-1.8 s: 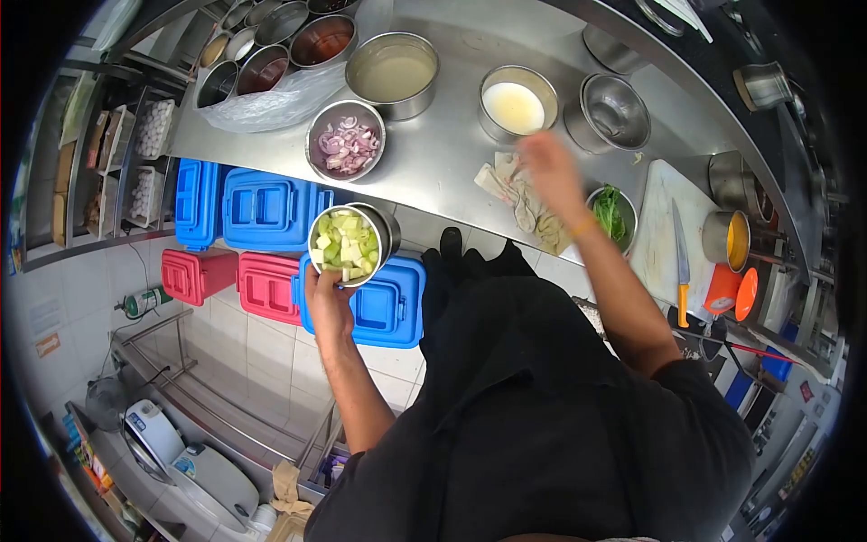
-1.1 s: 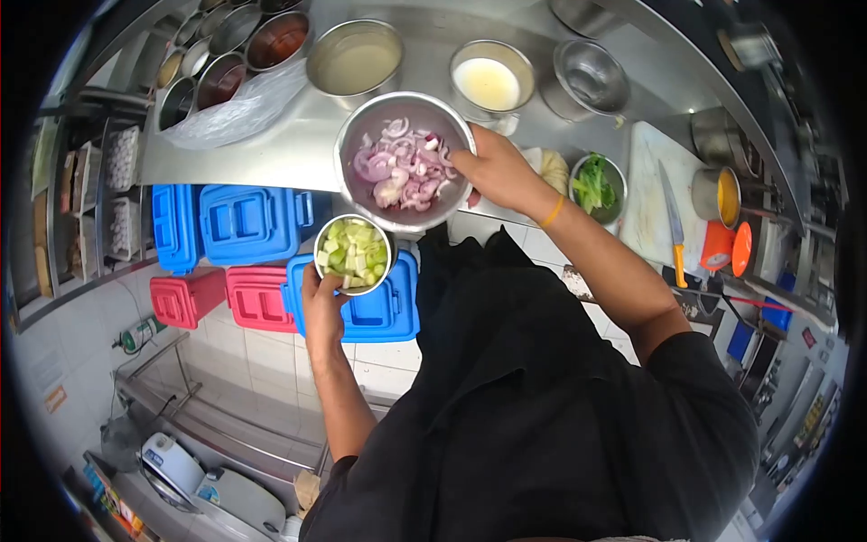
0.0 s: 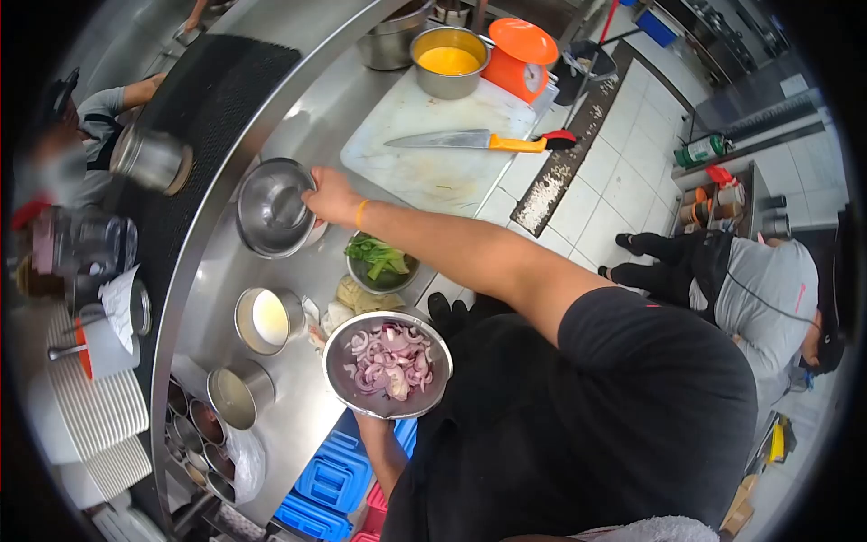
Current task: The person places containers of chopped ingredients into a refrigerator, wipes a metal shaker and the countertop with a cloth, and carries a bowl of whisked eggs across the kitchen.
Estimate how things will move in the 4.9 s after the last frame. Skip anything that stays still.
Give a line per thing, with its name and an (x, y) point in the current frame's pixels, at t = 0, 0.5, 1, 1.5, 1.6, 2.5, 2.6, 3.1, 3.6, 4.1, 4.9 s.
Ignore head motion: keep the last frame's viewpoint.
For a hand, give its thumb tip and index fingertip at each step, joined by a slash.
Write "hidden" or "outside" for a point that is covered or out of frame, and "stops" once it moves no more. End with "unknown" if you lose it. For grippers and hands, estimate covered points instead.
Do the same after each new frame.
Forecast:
steel container of chopped green vegetables: hidden (496, 238) hidden hidden hidden hidden hidden (633, 20) (638, 9) (642, 1) hidden
steel bowl of sliced red onions: (387, 364) (449, 244) (582, 122) (621, 78) (624, 65) (620, 26) (620, 24) (625, 7) outside outside outside
empty steel bowl stacked on a steel pot: (278, 207) (628, 133) (682, 87) (687, 113) (684, 111) (662, 71) (667, 87) (664, 62) (655, 23) (673, 34) outside
left hand: (376, 380)/(364, 365) (428, 267)/(426, 262) (575, 120)/(565, 128) (612, 75)/(608, 80) (616, 62)/(611, 67) (614, 26)/(610, 29) (615, 24)/(612, 27) (620, 8)/(618, 11) outside outside outside
right hand: (308, 194)/(306, 188) (636, 145)/(633, 138) (693, 108)/(693, 108) (695, 129)/(695, 129) (693, 125)/(692, 126) (667, 82)/(668, 84) (671, 97)/(673, 100) (668, 74)/(669, 76) (661, 34)/(661, 34) (676, 44)/(677, 45) (659, 4)/(660, 5)

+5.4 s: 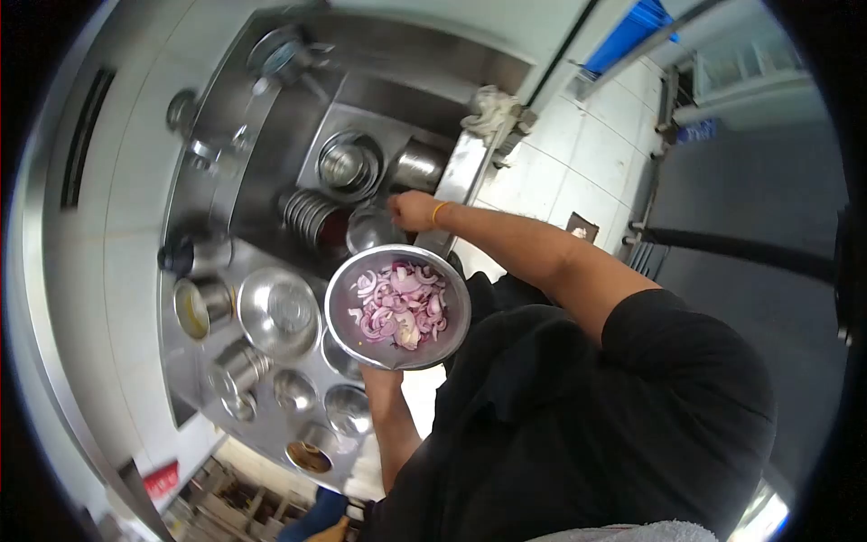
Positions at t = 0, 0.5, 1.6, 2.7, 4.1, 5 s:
steel bowl of sliced red onions: (397, 306) (526, 115) (685, 20) (686, 46) (701, 7) (730, 11)
empty steel bowl stacked on a steel pot: (374, 229) (456, 124) hidden hidden hidden hidden
glass refrigerator door: (745, 61) (745, 61) (745, 61) (735, 14) hidden hidden
left hand: (393, 327)/(379, 307) (514, 104)/(504, 114) (681, 11)/(674, 13) (682, 35)/(674, 37) outside/(681, 0) outside
right hand: (395, 222)/(398, 212) (611, 102)/(610, 112) (724, 23)/(721, 25) (725, 42)/(727, 43) (712, 11)/(713, 9) (730, 14)/(733, 16)

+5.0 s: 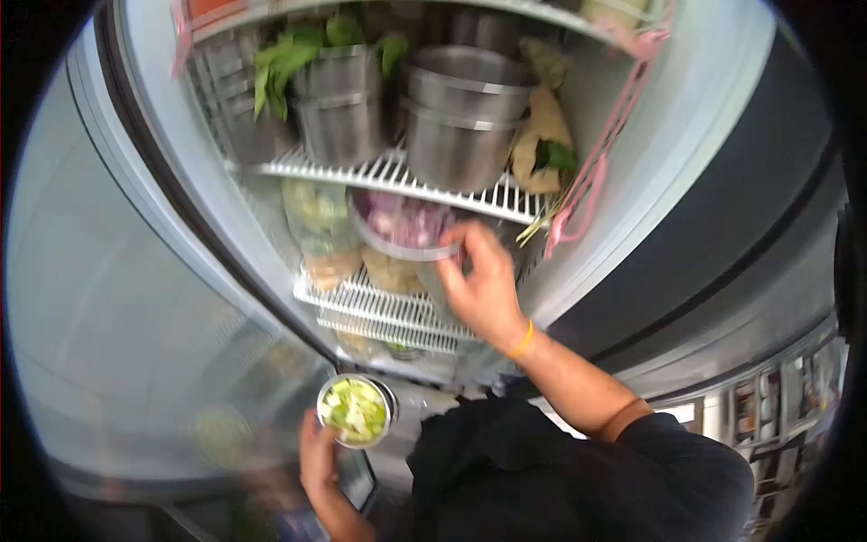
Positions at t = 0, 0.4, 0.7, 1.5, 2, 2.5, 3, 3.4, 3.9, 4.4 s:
steel bowl of sliced red onions: (406, 220) (332, 250) (414, 20) outside hidden (430, 315) (531, 137) (477, 3) (491, 8) (504, 244)
right hand: (440, 257)/(448, 242) (449, 354)/(463, 310) (547, 86)/(571, 62) outside unknown

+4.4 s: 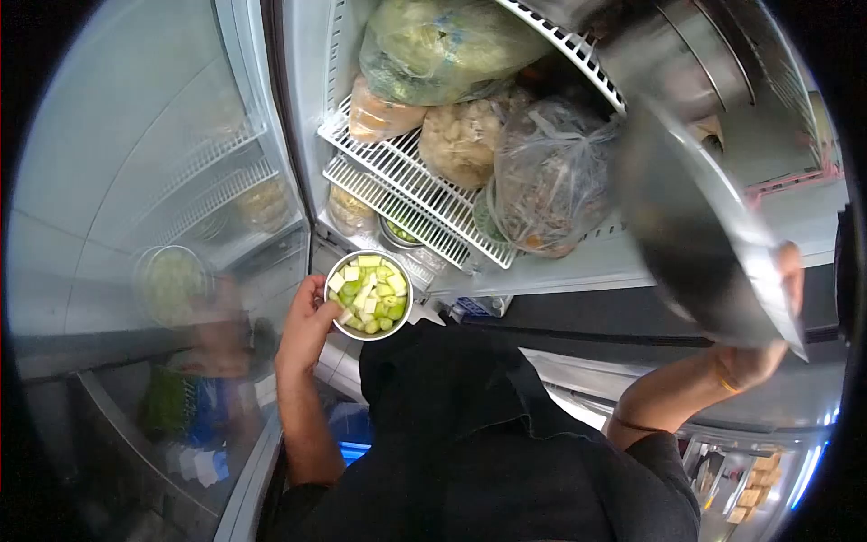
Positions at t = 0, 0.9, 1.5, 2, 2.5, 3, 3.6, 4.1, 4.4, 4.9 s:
steel container of chopped green vegetables: (368, 294) (354, 288) (339, 289) (350, 288) (362, 288) (371, 280) (375, 291) (368, 274) (367, 261) (488, 149)
steel bowl of sliced red onions: (704, 230) (560, 162) (400, 241) (413, 209) (416, 200) (415, 210) (422, 188) stops
left hand: (336, 306)/(336, 283) (325, 302)/(324, 282) (317, 299)/(316, 293) (329, 297)/(326, 290) (340, 298)/(338, 289) (351, 286)/(346, 282) (357, 297)/(351, 291) (345, 282)/(342, 272) (336, 278)/(336, 256) (442, 159)/(446, 136)
right hand: (787, 298)/(770, 258) (597, 246)/(614, 226) (428, 285)/(429, 273) (434, 247)/(438, 238) (433, 237)/(436, 229) (437, 249)/(438, 240) (427, 239)/(444, 219) (437, 278)/(447, 248) (450, 312)/(446, 288) (516, 287)/(519, 245)

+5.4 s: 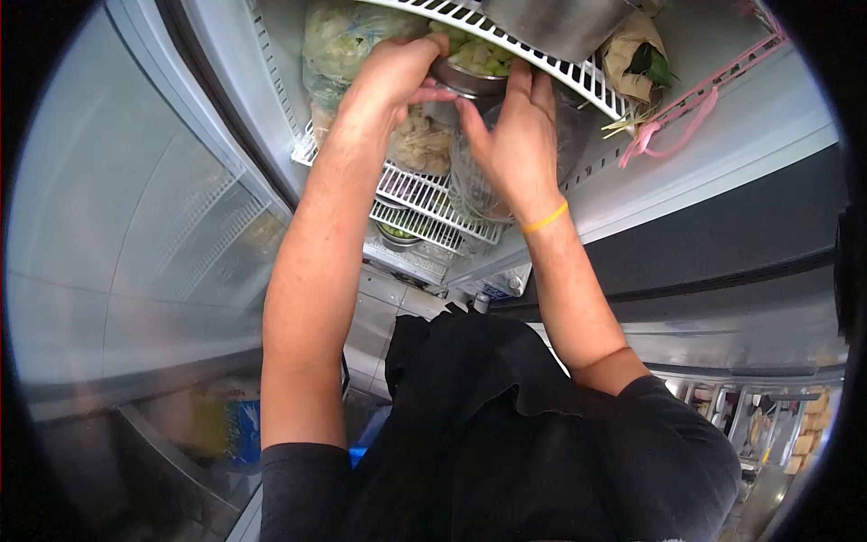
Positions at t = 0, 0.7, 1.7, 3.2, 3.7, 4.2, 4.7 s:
steel container of chopped green vegetables: (475, 61) (457, 63) (460, 51) hidden hidden hidden hidden
left hand: (442, 42)/(447, 54) (424, 75)/(421, 37) (424, 81)/(430, 38) (577, 342)/(577, 330) (609, 370)/(607, 363) (617, 379)/(612, 373) (634, 390)/(629, 385)
right hand: (469, 104)/(519, 61) (451, 79)/(488, 43) (455, 64)/(484, 37) (722, 439)/(728, 416) (739, 417)/(738, 399) (743, 406)/(741, 396) (574, 496)/(568, 497)

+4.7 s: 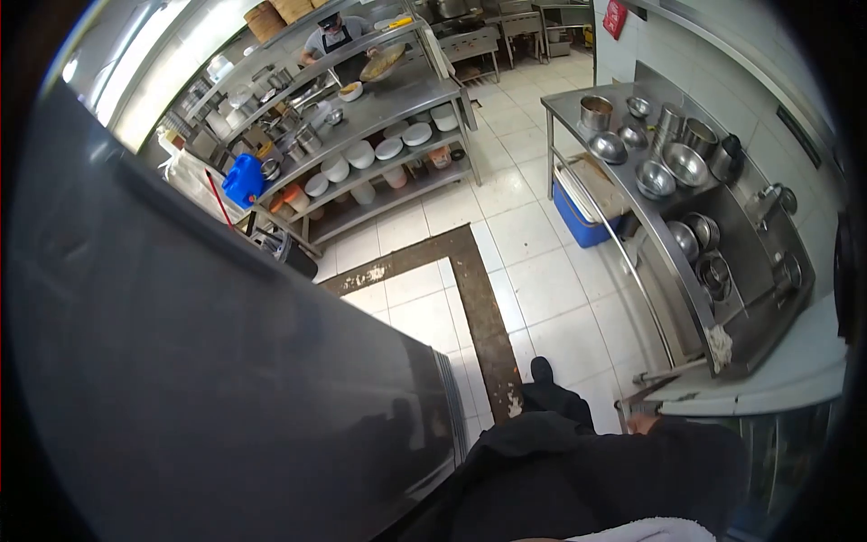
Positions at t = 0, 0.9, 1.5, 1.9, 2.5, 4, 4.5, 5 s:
left hand: (461, 473)/(456, 472) (462, 381)/(461, 383) (409, 318)/(414, 324) (417, 334)/(426, 342) (385, 313)/(395, 317) (224, 348)/(227, 350) (203, 340)/(206, 343) (192, 338)/(194, 340)
right hand: (622, 425)/(623, 421) (520, 246)/(526, 246) (464, 216)/(472, 217) (357, 195)/(361, 196) (337, 227)/(343, 223) (219, 281)/(223, 279) (215, 284)/(217, 284) (177, 298)/(180, 297)

